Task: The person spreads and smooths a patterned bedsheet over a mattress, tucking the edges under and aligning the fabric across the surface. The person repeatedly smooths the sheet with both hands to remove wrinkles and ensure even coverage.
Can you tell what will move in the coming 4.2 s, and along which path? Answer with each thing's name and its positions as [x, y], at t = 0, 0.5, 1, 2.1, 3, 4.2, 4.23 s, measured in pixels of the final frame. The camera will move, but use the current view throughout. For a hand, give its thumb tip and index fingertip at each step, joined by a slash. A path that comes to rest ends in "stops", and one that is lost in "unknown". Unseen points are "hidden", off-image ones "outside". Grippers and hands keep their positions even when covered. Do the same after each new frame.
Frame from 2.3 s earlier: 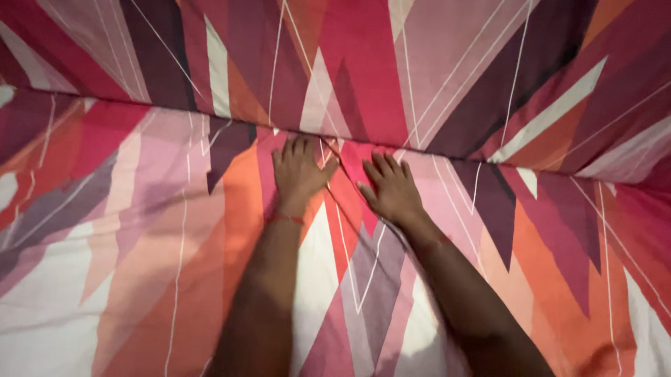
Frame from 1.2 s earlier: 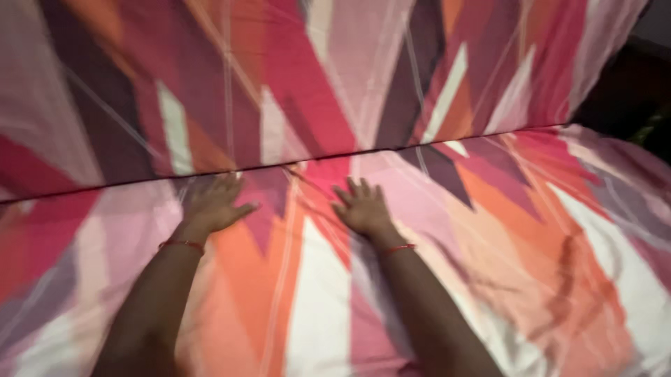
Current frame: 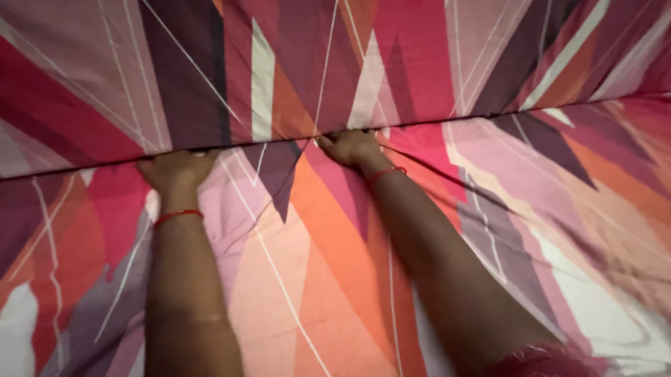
pink and orange patterned bedsheet: [320, 188] [343, 185] [384, 179] [399, 225] [442, 195] [634, 143] [630, 141]
left hand: [223, 145]/[179, 126] [220, 149]/[173, 136] [299, 153]/[254, 147] [276, 239]/[260, 236] [250, 262]/[242, 264] [657, 231]/[643, 201] [654, 231]/[642, 202]
right hand: [319, 141]/[326, 136] [444, 137]/[446, 124] [471, 143]/[495, 125] [430, 280]/[436, 271] [455, 323]/[464, 314] [667, 169]/outside [666, 168]/outside

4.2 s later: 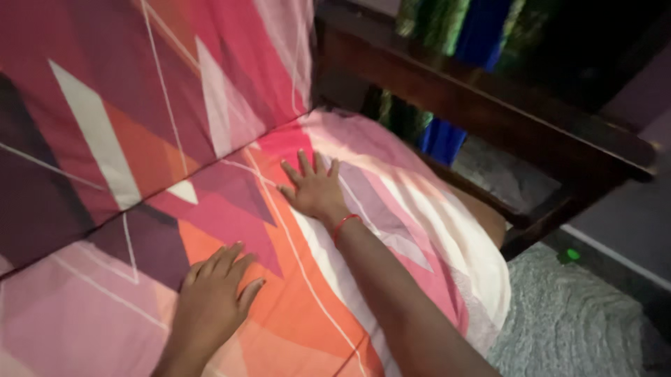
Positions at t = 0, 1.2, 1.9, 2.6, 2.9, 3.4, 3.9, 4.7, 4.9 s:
pink and orange patterned bedsheet: [220, 194] [240, 211] [245, 212] [262, 197] [261, 200] [275, 195] [275, 192] [320, 212] [310, 210]
left hand: [258, 288]/[244, 258] [322, 159]/[286, 142] [335, 165]/[303, 132] [345, 143]/[326, 123] [346, 141]/[342, 130] [369, 135]/[358, 123] [380, 145]/[373, 141] [317, 123]/[310, 123] [297, 126]/[285, 122]
right hand: [281, 194]/[284, 166] [390, 202]/[391, 191] [445, 170]/[450, 153] [403, 197]/[411, 191] [398, 178]/[413, 171] [404, 173]/[412, 165] [400, 171]/[413, 177] [431, 184]/[431, 185] [470, 193]/[477, 194]

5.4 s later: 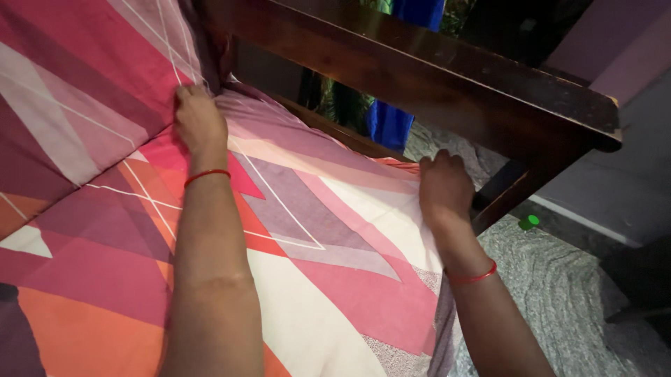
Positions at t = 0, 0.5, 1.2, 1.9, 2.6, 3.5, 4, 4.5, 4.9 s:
pink and orange patterned bedsheet: [241, 220] [255, 222] [235, 212] [230, 212] [150, 221] [128, 221] [131, 198] [137, 232] [121, 249]
left hand: [204, 101]/[199, 96] [254, 109]/[213, 98] [226, 126]/[198, 106] [232, 142]/[197, 117] [253, 183]/[212, 154] [249, 187]/[208, 159] [257, 201]/[223, 169] [249, 201]/[213, 169] [234, 198]/[196, 169]
right hand: [430, 176]/[428, 171] [383, 186]/[409, 193] [403, 178]/[415, 185] [370, 171]/[387, 166] [343, 170]/[366, 159] [288, 149]/[317, 145] [238, 117]/[251, 101] [251, 131]/[267, 112] [328, 168]/[339, 146]

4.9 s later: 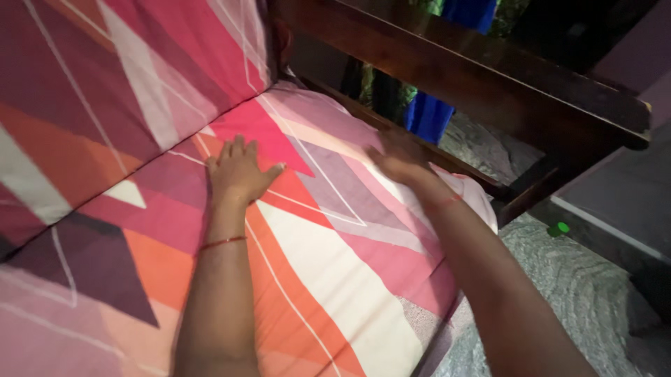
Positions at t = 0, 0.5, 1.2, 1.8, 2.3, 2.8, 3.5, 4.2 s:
pink and orange patterned bedsheet: [189, 199] [171, 215] [188, 189] [186, 203] [172, 210] [145, 258] [152, 283] [172, 246]
left hand: [283, 167]/[252, 139] [246, 136]/[200, 132] [265, 123]/[233, 109] [257, 126]/[231, 110] [88, 228]/[56, 222] unknown
right hand: [366, 150]/[377, 132] [395, 174]/[405, 149] [317, 163]/[312, 136] [276, 140]/[275, 117] [296, 166]/[296, 139] [308, 166]/[309, 137] [246, 325]/[234, 282] [400, 204]/[412, 176]

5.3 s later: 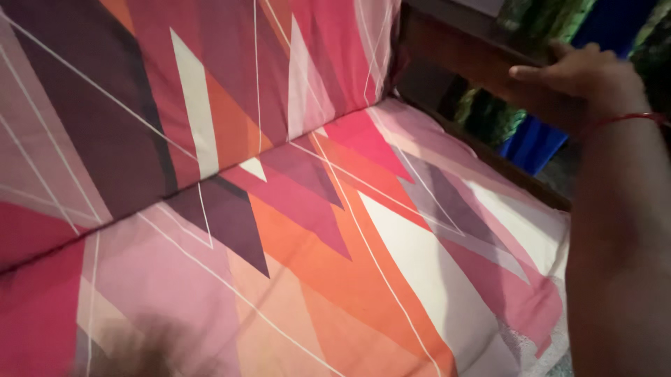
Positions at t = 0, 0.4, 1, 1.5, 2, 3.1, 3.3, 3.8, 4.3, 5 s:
pink and orange patterned bedsheet: [262, 204] [262, 204] [262, 204] [282, 284] [268, 324] [371, 356] [360, 362] outside outside outside
left hand: [139, 322]/[105, 293] [126, 339]/[96, 321] outside/[132, 361] outside outside outside outside outside outside outside
right hand: [509, 84]/[552, 42] [439, 60]/[481, 12] [454, 122]/[462, 81] [372, 198]/[364, 170] [368, 197]/[359, 169] [605, 268]/[599, 259] [618, 268]/[572, 258] [638, 268]/[616, 255] [557, 307]/[560, 295] [519, 318]/[512, 278]

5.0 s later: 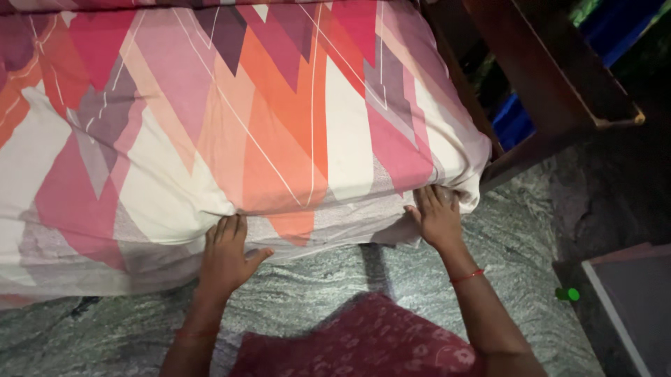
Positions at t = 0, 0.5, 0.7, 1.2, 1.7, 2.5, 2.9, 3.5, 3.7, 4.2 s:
pink and orange patterned bedsheet: [236, 136] [231, 134] [234, 135] [242, 136] [238, 130] [248, 133] [244, 133] [250, 131] [246, 125] [261, 126]
left hand: [272, 247]/[241, 212] [288, 243]/[278, 225] [295, 241]/[278, 218] [287, 249]/[272, 217] [285, 214]/[274, 200] [271, 246]/[271, 233] [261, 239]/[268, 231] [293, 244]/[274, 216] [279, 224]/[269, 218] [280, 218]/[265, 211]
right hand: [408, 206]/[420, 183] [404, 197]/[414, 185] [401, 204]/[411, 192] [394, 195]/[414, 176] [392, 196]/[413, 175] [437, 217]/[446, 220] [414, 221]/[423, 202] [416, 193]/[423, 194] [407, 178]/[419, 166] [427, 214]/[436, 193]

